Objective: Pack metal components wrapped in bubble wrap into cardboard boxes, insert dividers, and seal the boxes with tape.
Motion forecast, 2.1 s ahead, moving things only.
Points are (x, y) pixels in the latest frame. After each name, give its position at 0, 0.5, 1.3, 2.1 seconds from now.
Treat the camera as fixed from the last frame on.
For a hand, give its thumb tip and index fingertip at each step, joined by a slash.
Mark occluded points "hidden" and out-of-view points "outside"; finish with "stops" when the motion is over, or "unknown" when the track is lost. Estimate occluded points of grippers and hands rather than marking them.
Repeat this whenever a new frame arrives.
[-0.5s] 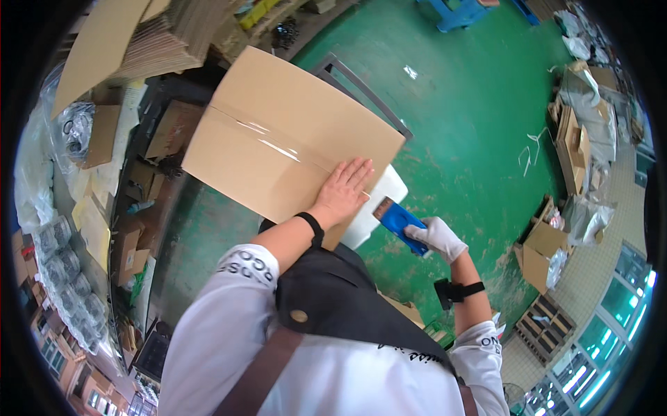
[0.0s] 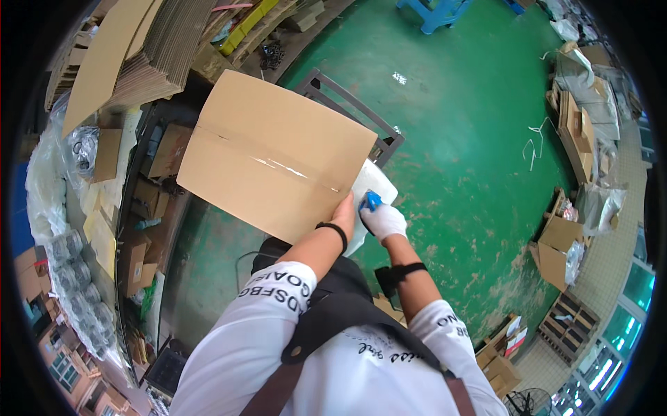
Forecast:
blue tape dispenser: (372, 201) (203, 204) hidden hidden
left hand: (339, 219)/(341, 208) (227, 226)/(226, 214) (238, 69)/(244, 82) (254, 63)/(260, 72)
right hand: (364, 210)/(377, 213) (316, 240)/(310, 221) (330, 229)/(322, 222) (304, 238)/(294, 234)

